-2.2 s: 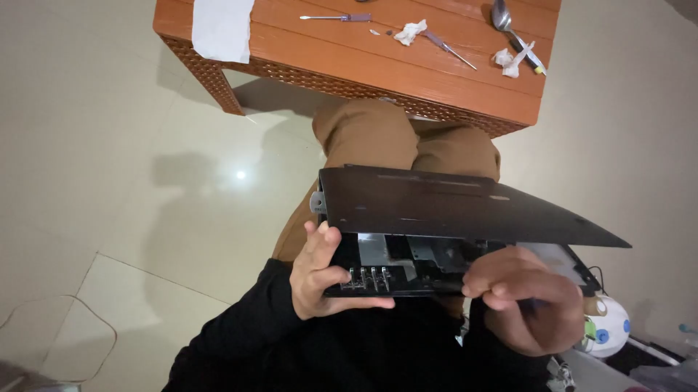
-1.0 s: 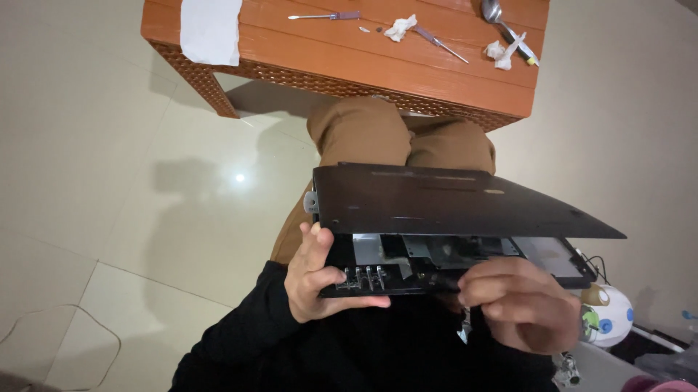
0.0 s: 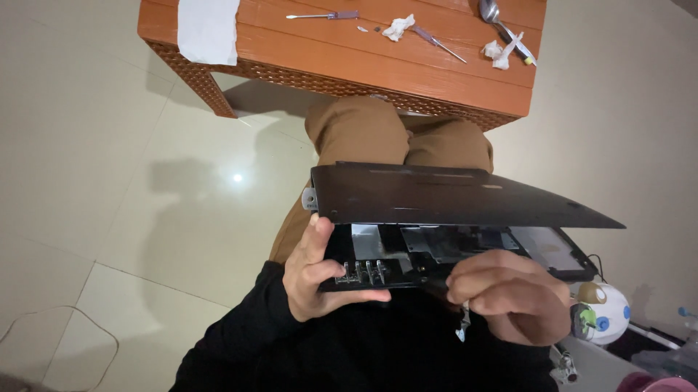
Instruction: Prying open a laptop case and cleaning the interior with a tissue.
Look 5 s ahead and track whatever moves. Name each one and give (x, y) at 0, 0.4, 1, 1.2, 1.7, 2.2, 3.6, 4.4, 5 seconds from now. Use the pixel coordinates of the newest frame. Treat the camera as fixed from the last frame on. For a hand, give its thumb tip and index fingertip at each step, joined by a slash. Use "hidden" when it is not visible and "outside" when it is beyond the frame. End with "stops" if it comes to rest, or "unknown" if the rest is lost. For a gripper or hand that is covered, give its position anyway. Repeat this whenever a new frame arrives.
small black brush: (435, 286) (437, 284) (439, 280) (435, 278) (432, 277) (429, 276) hidden (454, 285) (446, 290)
right hand: (471, 298)/(482, 304) (477, 298)/(485, 293) (464, 293)/(473, 291) (453, 286)/(465, 284) (456, 269)/(462, 274) (446, 283)/(459, 280) (424, 281)/(421, 269) (496, 298)/(504, 297) (487, 308)/(495, 308)

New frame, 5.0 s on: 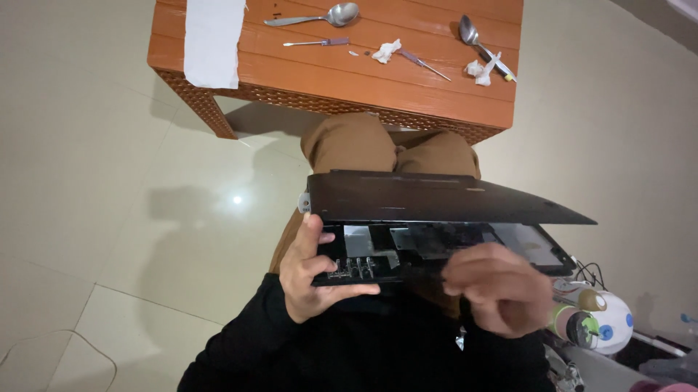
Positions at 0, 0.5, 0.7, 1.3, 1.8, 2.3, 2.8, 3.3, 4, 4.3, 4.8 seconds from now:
small black brush: (431, 279) (419, 274) (420, 273) hidden hidden hidden hidden hidden (424, 274) (414, 281) (421, 275)
right hand: (468, 294)/(474, 291) (447, 283)/(447, 280) (440, 279)/(447, 280) (439, 267)/(447, 264) (438, 272)/(442, 269) (429, 271)/(430, 265) (431, 277)/(425, 270) (427, 280)/(433, 277) (463, 288)/(468, 285) (439, 294)/(441, 291) (453, 290)/(461, 287)

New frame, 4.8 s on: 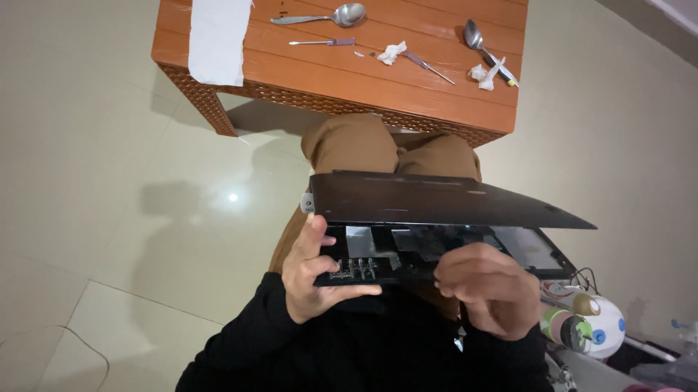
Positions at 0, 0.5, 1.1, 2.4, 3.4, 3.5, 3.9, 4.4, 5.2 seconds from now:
right hand: (456, 294)/(464, 291) (442, 296)/(442, 294) (442, 295)/(443, 290) (461, 278)/(469, 277) (450, 295)/(448, 289) (444, 293)/(442, 291) (452, 289)/(456, 291) (445, 301)/(444, 294) (439, 273)/(447, 273)

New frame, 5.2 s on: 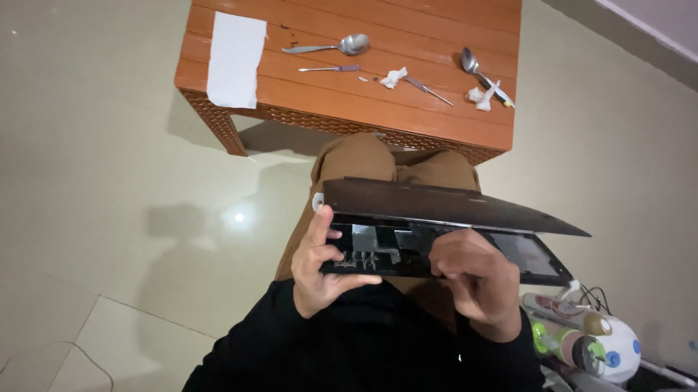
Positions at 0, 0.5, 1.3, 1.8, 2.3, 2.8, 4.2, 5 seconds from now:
right hand: (439, 267)/(445, 265) (439, 272)/(425, 273) (442, 292)/(418, 285) (445, 278)/(453, 278) (437, 283)/(412, 269) (444, 269)/(436, 270) (456, 271)/(441, 263) (431, 265)/(419, 265)

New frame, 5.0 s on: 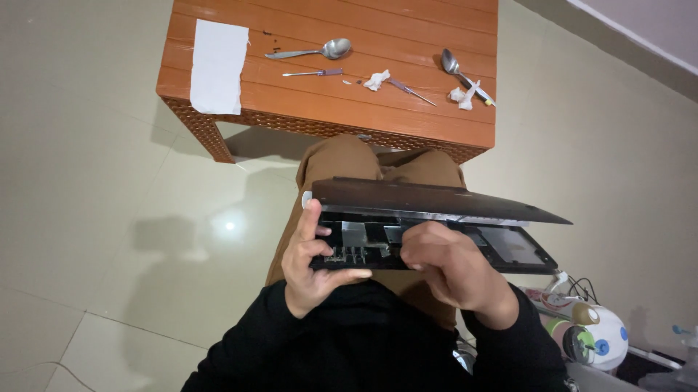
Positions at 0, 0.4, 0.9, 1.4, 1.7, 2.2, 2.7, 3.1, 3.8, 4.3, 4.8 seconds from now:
black laptop with partly opened case: (430, 222) (429, 222) (428, 222) (428, 223) (428, 224) (432, 225) (446, 230) (448, 232) (446, 231) (445, 232) (440, 224)
left hand: (368, 267)/(329, 253) (369, 268)/(331, 254) (369, 268)/(330, 254) (370, 268)/(330, 255) (370, 269)/(330, 256) (365, 284)/(329, 262) (372, 252)/(374, 242) (396, 251)/(391, 245) (395, 255)/(390, 254) (393, 255)/(403, 254) (375, 246)/(419, 223)
right hand: (415, 256)/(403, 257) (408, 260)/(391, 260) (412, 256)/(400, 258) (419, 250)/(407, 255) (416, 250)/(403, 253) (427, 274)/(431, 268) (436, 273)/(433, 268) (439, 274)/(436, 271) (431, 277)/(432, 273) (435, 278)/(436, 272) (441, 279)/(443, 271)

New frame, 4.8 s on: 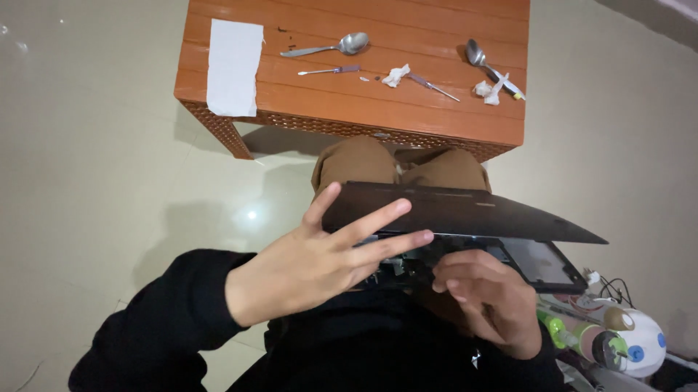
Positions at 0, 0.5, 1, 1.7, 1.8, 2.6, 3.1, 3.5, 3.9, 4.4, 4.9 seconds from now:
small black brush: (425, 278) (434, 280) (431, 279) (423, 277) (418, 279) (396, 279) (394, 280) (395, 282) (395, 283) (402, 275) (402, 272)
left hand: (379, 256)/(425, 236) (365, 236)/(411, 231) (363, 213)/(428, 217) (381, 230)/(423, 200) (375, 230)/(422, 199) (366, 244)/(362, 258) (372, 240)/(374, 244) (374, 242)/(371, 253) (376, 237)/(387, 227) (369, 237)/(373, 231) (368, 233)/(375, 223)
right hand: (449, 292)/(451, 285) (464, 296)/(470, 293) (465, 296)/(472, 290) (458, 295)/(460, 286) (448, 297)/(446, 294) (424, 303)/(425, 300) (422, 306)/(422, 305) (420, 309)/(422, 304) (421, 309)/(421, 309) (432, 297)/(434, 302) (433, 298)/(435, 298)

